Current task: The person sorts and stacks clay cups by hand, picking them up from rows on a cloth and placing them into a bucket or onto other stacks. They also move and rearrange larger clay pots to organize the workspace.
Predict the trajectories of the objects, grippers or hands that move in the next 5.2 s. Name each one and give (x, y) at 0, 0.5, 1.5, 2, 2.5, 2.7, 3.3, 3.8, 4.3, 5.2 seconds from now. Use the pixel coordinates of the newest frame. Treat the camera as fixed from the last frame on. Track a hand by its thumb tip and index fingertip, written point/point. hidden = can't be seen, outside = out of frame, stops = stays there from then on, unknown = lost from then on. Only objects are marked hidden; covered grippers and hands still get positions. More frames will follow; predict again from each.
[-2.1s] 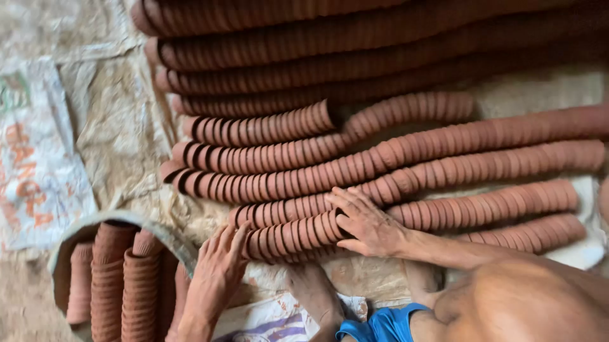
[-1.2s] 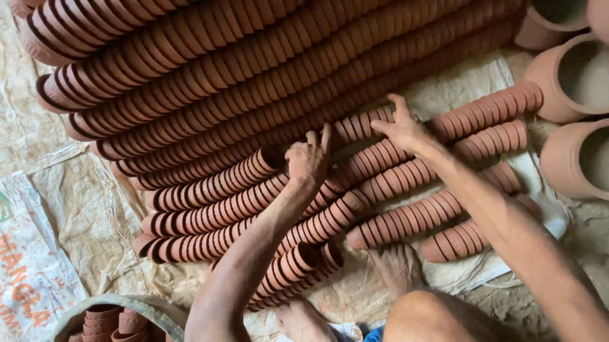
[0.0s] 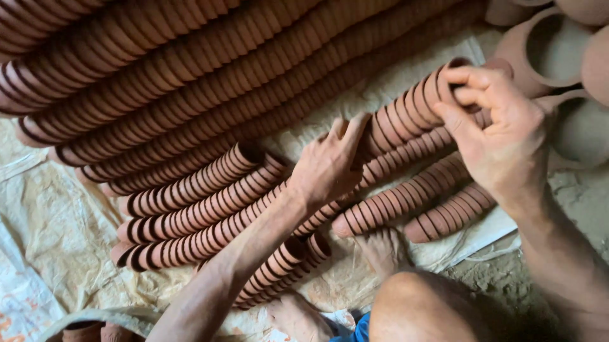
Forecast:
stack of nested clay cups: (409, 114) (433, 177) (400, 180) stops
left hand: (345, 169)/(359, 113) (377, 206)/(396, 171) (228, 176)/(237, 148) (240, 166)/(241, 149) (239, 171)/(242, 159) (205, 164)/(222, 139) (145, 218)/(122, 196) (225, 200)/(217, 185) (238, 210)/(220, 181) (229, 167)/(229, 141)
right hand: (442, 101)/(451, 79) (465, 172)/(470, 153) (322, 178)/(320, 148) (272, 178)/(273, 149) (275, 183)/(271, 156) (270, 187)/(269, 158) (249, 169)/(265, 161) (250, 176)/(259, 142) (258, 185)/(271, 149) (254, 194)/(257, 161)

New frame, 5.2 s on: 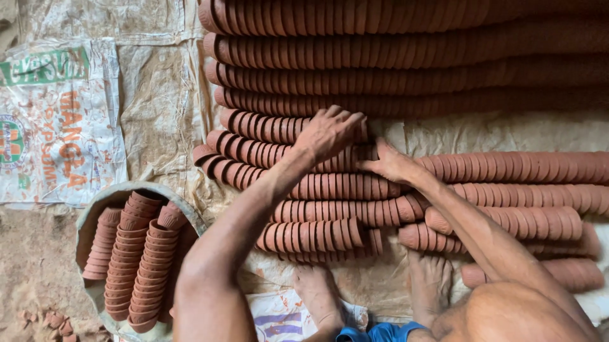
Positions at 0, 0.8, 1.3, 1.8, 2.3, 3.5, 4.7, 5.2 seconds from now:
stack of nested clay cups: (506, 222) (506, 222) (506, 222) (506, 222) (506, 222) (506, 234) (518, 229) (515, 228)
left hand: (346, 130)/(361, 107) (271, 132)/(256, 114) (296, 167)/(276, 146) (274, 156)/(252, 136) (229, 145)/(217, 135) (445, 242)/(472, 207) (463, 250)/(493, 207) (461, 244)/(485, 205)
right hand: (356, 165)/(367, 138) (333, 164)/(325, 133) (346, 174)/(338, 144) (328, 177)/(322, 144) (329, 178)/(325, 146) (545, 237)/(559, 237) (518, 231)/(571, 228) (515, 234)/(570, 226)

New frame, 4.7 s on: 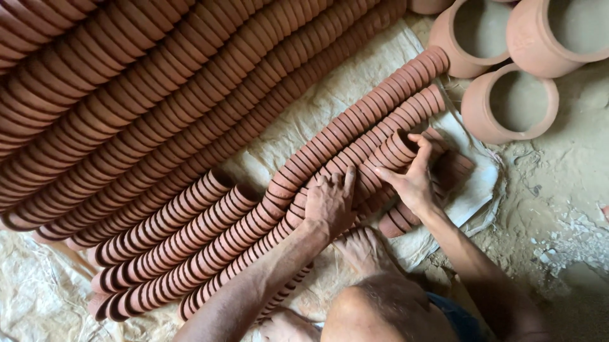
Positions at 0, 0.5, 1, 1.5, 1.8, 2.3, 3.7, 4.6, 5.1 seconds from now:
stack of nested clay cups: (376, 168) (373, 169) (372, 156) (305, 113) (282, 125) (271, 141) (258, 148) (264, 137) (264, 137)
left hand: (355, 215)/(349, 164) (350, 211)/(344, 166) (344, 206)/(332, 154) (287, 157)/(270, 115) (260, 166)/(249, 125) (257, 184)/(241, 143) (256, 214)/(249, 205) (193, 202)/(188, 178) (200, 202)/(194, 177)
right hand: (377, 170)/(410, 136) (375, 174)/(407, 136) (375, 164)/(409, 122) (326, 94)/(327, 84) (302, 108)/(303, 108) (293, 129)/(300, 126) (250, 186)/(212, 163) (249, 178)/(212, 162) (248, 179)/(215, 167)

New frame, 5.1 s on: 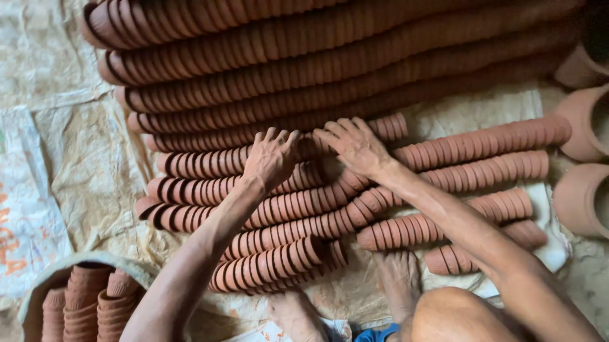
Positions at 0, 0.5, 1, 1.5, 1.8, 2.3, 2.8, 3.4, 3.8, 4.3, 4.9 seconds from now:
stack of nested clay cups: (525, 134) (525, 134) (525, 134) (525, 134) (535, 131) (534, 131) (532, 131) (532, 130) (533, 128) (537, 117) (520, 109)
left hand: (288, 153)/(294, 129) (351, 141)/(364, 113) (379, 145)/(365, 106) (449, 160)/(473, 121) (479, 147)/(498, 113) (472, 148)/(497, 113) (476, 159)/(496, 118) (481, 131)/(479, 122) (480, 148)/(484, 121) (479, 148)/(486, 116) (484, 143)/(488, 115)
right hand: (337, 155)/(318, 129) (390, 137)/(408, 115) (421, 126)/(435, 101) (569, 144)/(588, 138) (564, 147)/(596, 139) (570, 146)/(584, 136) (563, 139)/(582, 132) (567, 130)/(591, 119) (573, 129)/(573, 121) (576, 110)/(581, 102) (557, 87)/(564, 92)

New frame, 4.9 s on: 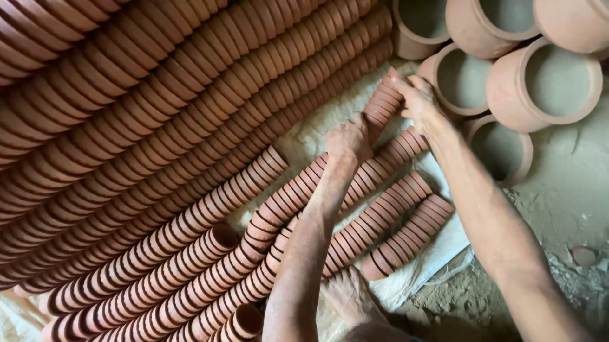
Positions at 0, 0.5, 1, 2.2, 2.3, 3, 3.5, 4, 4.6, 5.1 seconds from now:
stack of nested clay cups: (382, 105) (403, 85) (398, 117) (331, 109) (331, 110) (317, 126) (318, 125) (313, 123) (315, 132) (319, 124)
left hand: (365, 149)/(355, 124) (386, 138)/(372, 109) (379, 159)/(370, 115) (294, 144)/(293, 123) (298, 144)/(294, 117) (270, 181)/(270, 143) (274, 167)/(269, 141) (273, 164)/(270, 139) (262, 176)/(259, 149) (217, 219)/(207, 205)
right hand: (393, 79)/(405, 77) (403, 71)/(430, 50) (397, 122)/(434, 98) (339, 97)/(374, 96) (339, 98)/(375, 98) (345, 103)/(356, 98) (349, 104)/(347, 107) (341, 106)/(338, 108) (342, 115)/(347, 97) (263, 203)/(240, 170)

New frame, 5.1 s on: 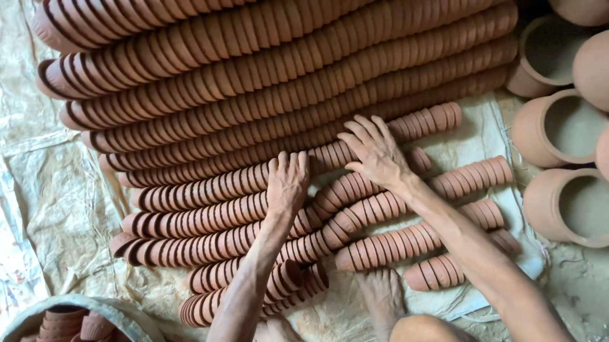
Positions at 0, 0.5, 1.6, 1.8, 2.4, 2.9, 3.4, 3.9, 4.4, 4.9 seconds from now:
short stack of nested clay cups: (366, 182) (366, 182) (366, 182) (366, 182) (390, 170) (407, 164) (426, 155) (423, 166) (416, 178) (406, 185)
small clay cup: hidden hidden (420, 156) (420, 156) (418, 158) (430, 154) (455, 143) (459, 159) (495, 182) (585, 215)
left hand: (300, 171)/(297, 155) (308, 179)/(303, 157) (376, 220)/(372, 185) (358, 205)/(352, 171) (376, 178)/(391, 148) (390, 181)/(404, 142) (423, 174)/(432, 131) (426, 183)/(438, 135) (434, 208)/(429, 147) (429, 221)/(406, 152)
right hand: (345, 173)/(341, 135) (352, 171)/(352, 139) (416, 168)/(428, 148) (399, 160)/(418, 142) (406, 166)/(420, 155) (419, 163)/(426, 153) (437, 163)/(453, 149) (437, 180)/(473, 142) (460, 205)/(524, 160) (528, 223)/outside

